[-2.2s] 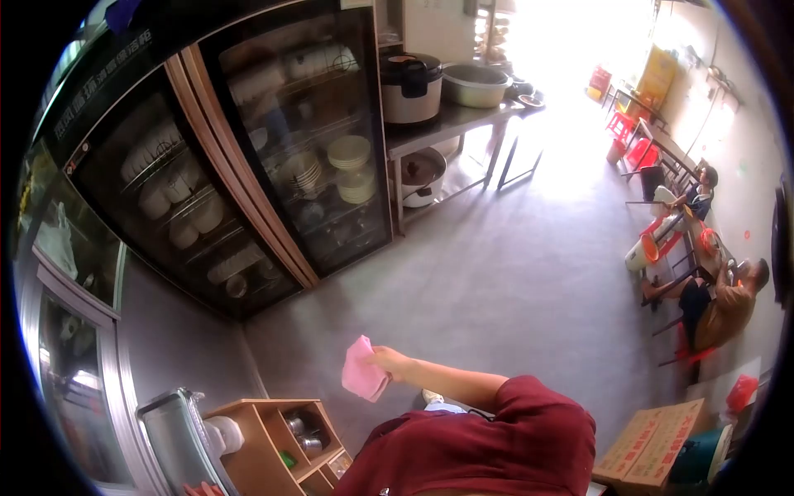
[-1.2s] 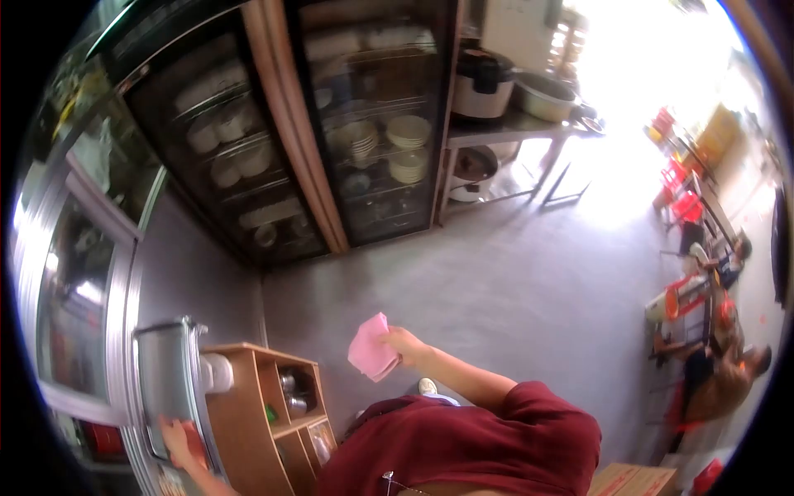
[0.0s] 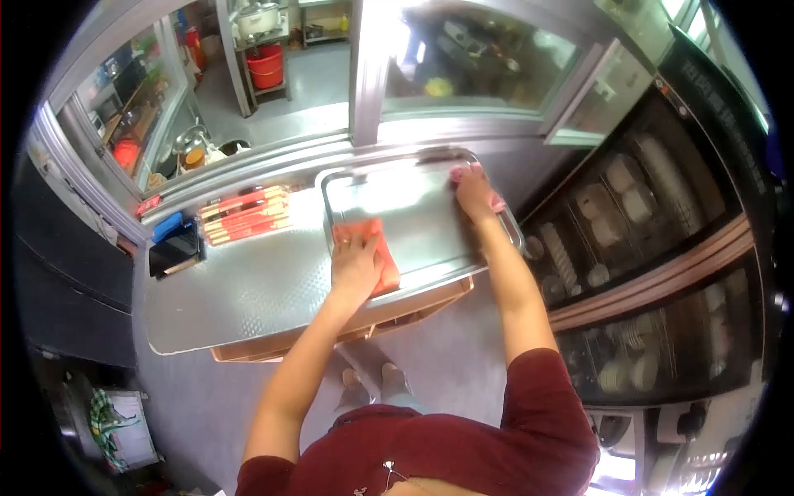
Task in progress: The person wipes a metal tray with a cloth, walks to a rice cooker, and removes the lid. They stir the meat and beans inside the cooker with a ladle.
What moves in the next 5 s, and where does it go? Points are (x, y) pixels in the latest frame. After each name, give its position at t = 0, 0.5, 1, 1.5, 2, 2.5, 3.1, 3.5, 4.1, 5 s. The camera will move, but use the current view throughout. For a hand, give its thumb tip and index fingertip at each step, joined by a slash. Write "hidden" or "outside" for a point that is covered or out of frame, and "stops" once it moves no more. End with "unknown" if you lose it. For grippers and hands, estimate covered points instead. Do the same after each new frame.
pink cloth: (475, 187) (405, 199) (275, 228) (238, 279) (80, 226) hidden hidden hidden hidden hidden
metal ladle with brown handle: hidden hidden hidden hidden hidden (263, 35) (263, 35) (263, 35) (263, 35) (289, 21)
left hand: (377, 255)/(377, 235) (386, 261)/(393, 236) (189, 421)/(181, 407) (121, 354)/(124, 343) (130, 365)/(133, 370) (112, 204)/(114, 206) (175, 105)/(178, 107) (235, 39)/(237, 40) (269, 30)/(270, 33) outside
right hand: (461, 180)/(461, 174) (412, 208)/(401, 197) (278, 254)/(286, 234) (234, 268)/(248, 245) (92, 238)/(90, 228) (116, 156)/(117, 147) (175, 86)/(179, 82) (233, 57)/(239, 55) (309, 21)/(313, 20) (302, 0)/outside

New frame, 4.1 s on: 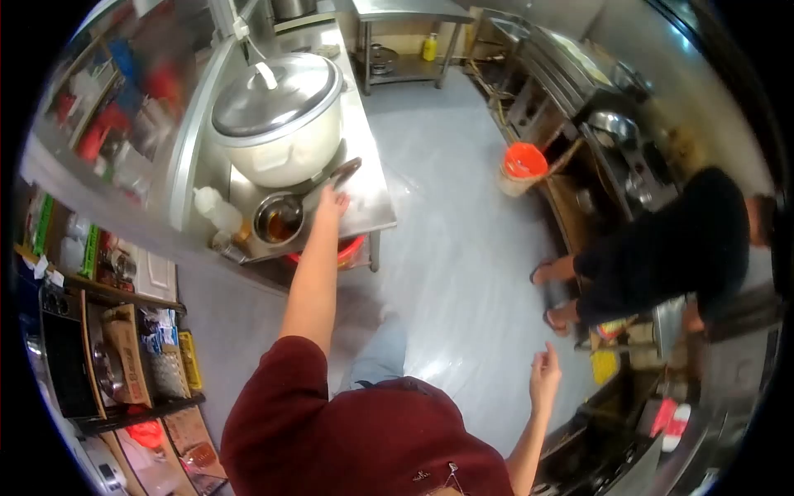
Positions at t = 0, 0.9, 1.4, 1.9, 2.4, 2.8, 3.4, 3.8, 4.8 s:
metal ladle with brown handle: (315, 191) (371, 103) (383, 55) (275, 100) (290, 118) (284, 115) (252, 154) (260, 121) (244, 126)
round steel rice cooker lid with white handle: (274, 97) (274, 97) (275, 87) (306, 176) (417, 250) (382, 278) (411, 264) (414, 256) (407, 255)
left hand: (329, 182)/(333, 187) (420, 48)/(413, 51) (260, 60)/(248, 72) (316, 90)/(299, 114) (425, 204)/(425, 226) (393, 250)/(390, 271) (426, 238)/(425, 257) (428, 223)/(429, 242) (422, 228)/(423, 248)
right hand: (539, 357)/(547, 345) (433, 77)/(427, 69) (415, 46)/(410, 46) (324, 22)/(311, 20) (321, 38)/(305, 46) (316, 40)/(300, 46) (275, 73)/(265, 85) (288, 42)/(277, 52) (276, 67)/(264, 72)

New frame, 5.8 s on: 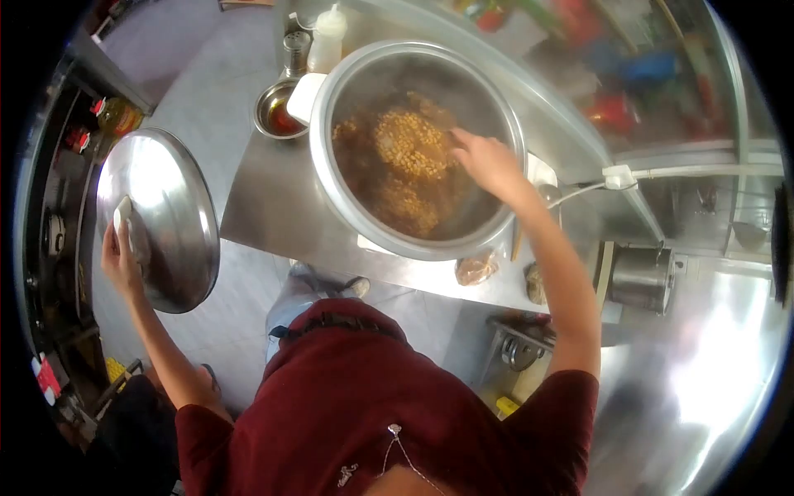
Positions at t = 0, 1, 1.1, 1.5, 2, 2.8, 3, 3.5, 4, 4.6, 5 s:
metal ladle with brown handle: (447, 129) (463, 130) (445, 134) (425, 134) (452, 122) (497, 150) (496, 174) (495, 197) (511, 186) (505, 197) (512, 185)
round steel rice cooker lid with white handle: (159, 221) (158, 231) (159, 232) (163, 231) (163, 225) (171, 216) (170, 219) (167, 222) (169, 226) (173, 232) (175, 233)
left hand: (120, 225)/(115, 217) (122, 237)/(118, 229) (121, 235)/(117, 227) (124, 236)/(120, 228) (124, 230)/(121, 222) (130, 217)/(127, 208) (132, 219)/(129, 211) (130, 224)/(127, 217) (129, 230)/(125, 218) (130, 239)/(126, 227) (136, 241)/(131, 232)
right hand: (460, 150)/(459, 136) (499, 166)/(492, 139) (493, 174)/(486, 146) (475, 166)/(466, 137) (479, 155)/(479, 129) (527, 194)/(530, 173) (531, 223)/(533, 197) (526, 251)/(532, 221) (537, 237)/(542, 214) (537, 249)/(535, 226) (543, 222)/(539, 205)

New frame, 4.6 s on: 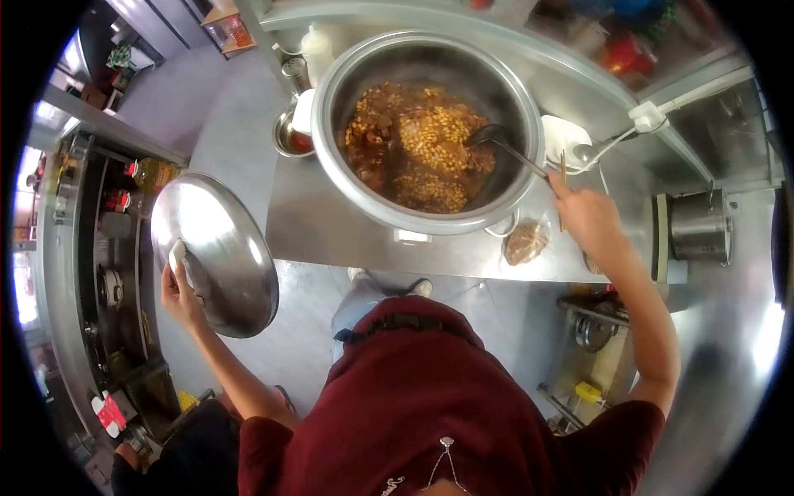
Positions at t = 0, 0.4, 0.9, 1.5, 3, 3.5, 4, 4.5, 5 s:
metal ladle with brown handle: (519, 156) (523, 143) (500, 112) (461, 108) (446, 89) (444, 94) (490, 94) (484, 101) (514, 126)
round steel rice cooker lid with white handle: (215, 255) (217, 256) (215, 256) (209, 268) (208, 286) (207, 289) (204, 317) (306, 445) (333, 480)
left hand: (175, 266)/(172, 258) (181, 268)/(177, 261) (177, 268)/(172, 261) (174, 283)/(169, 277) (177, 297)/(174, 291) (176, 300)/(173, 294) (178, 332)/(172, 329) (293, 463)/(283, 463) outside
right hand: (566, 203)/(559, 180) (565, 174)/(558, 157) (550, 151)/(545, 127) (511, 140)/(498, 115) (503, 118)/(485, 93) (487, 115)/(475, 95) (531, 119)/(519, 94) (529, 120)/(518, 93) (542, 149)/(542, 121)

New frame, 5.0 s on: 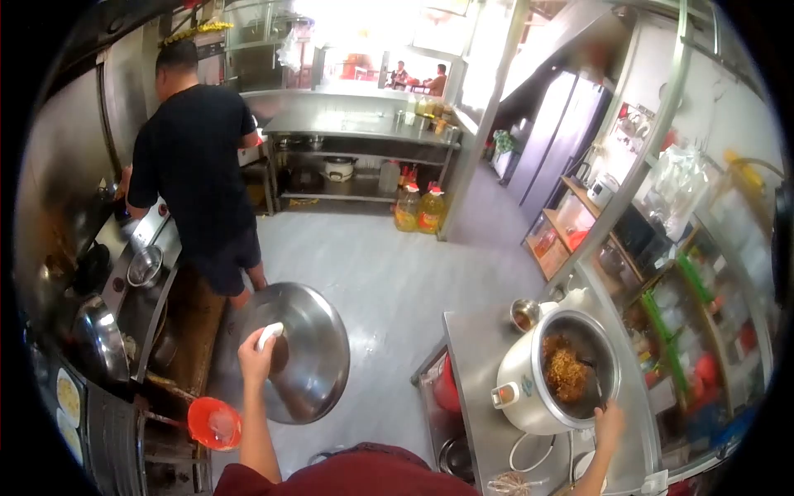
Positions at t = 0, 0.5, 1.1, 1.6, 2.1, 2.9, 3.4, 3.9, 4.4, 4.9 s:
metal ladle with brown handle: (599, 391) (598, 407) (650, 477) hidden hidden hidden hidden outside (648, 386) (625, 391)
round steel rice cooker lid with white handle: (289, 352) (304, 350) (422, 380) outside outside outside stops
left hand: (271, 337)/(266, 331) (283, 329)/(282, 322) (391, 376)/(402, 377) outside outside (494, 491)/(492, 494) (455, 469)/(458, 472) (349, 296)/(337, 280) (434, 288)/(416, 264) (558, 312)/(547, 296)
right hand: (598, 411)/(610, 401) (591, 433)/(599, 430) (647, 495)/(634, 483) unknown

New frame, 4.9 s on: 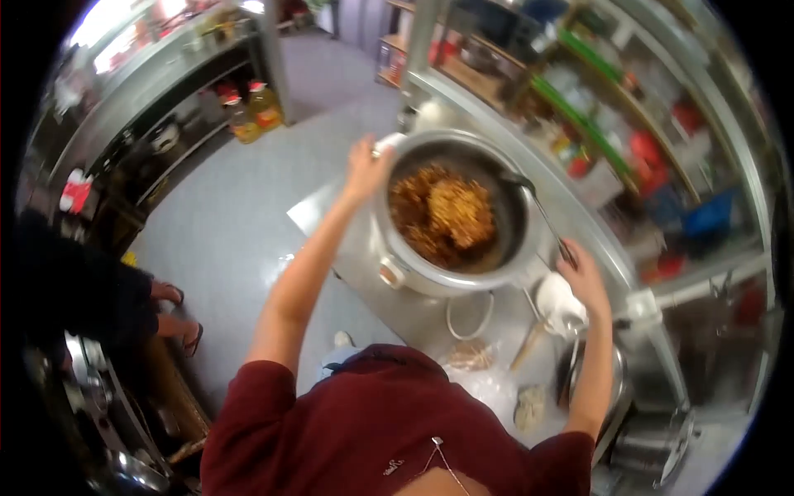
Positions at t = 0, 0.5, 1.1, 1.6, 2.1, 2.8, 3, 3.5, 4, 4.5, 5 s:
metal ladle with brown handle: (543, 215) (488, 182) (499, 198) (463, 215) (446, 225) (455, 236) (467, 217) (485, 183) (472, 192) (497, 182) (463, 189)
left hand: (391, 149)/(371, 135) (376, 151)/(376, 156) (383, 145)/(381, 148) stops
right hand: (562, 264)/(566, 242) (513, 209)/(509, 190) (541, 233)/(530, 210) (501, 240)/(490, 223) (480, 245)/(471, 229) (491, 263)/(479, 243) (504, 242)/(495, 224) (499, 205)/(498, 190) (507, 223)/(501, 203) (523, 211)/(519, 196) (490, 216)/(484, 202)

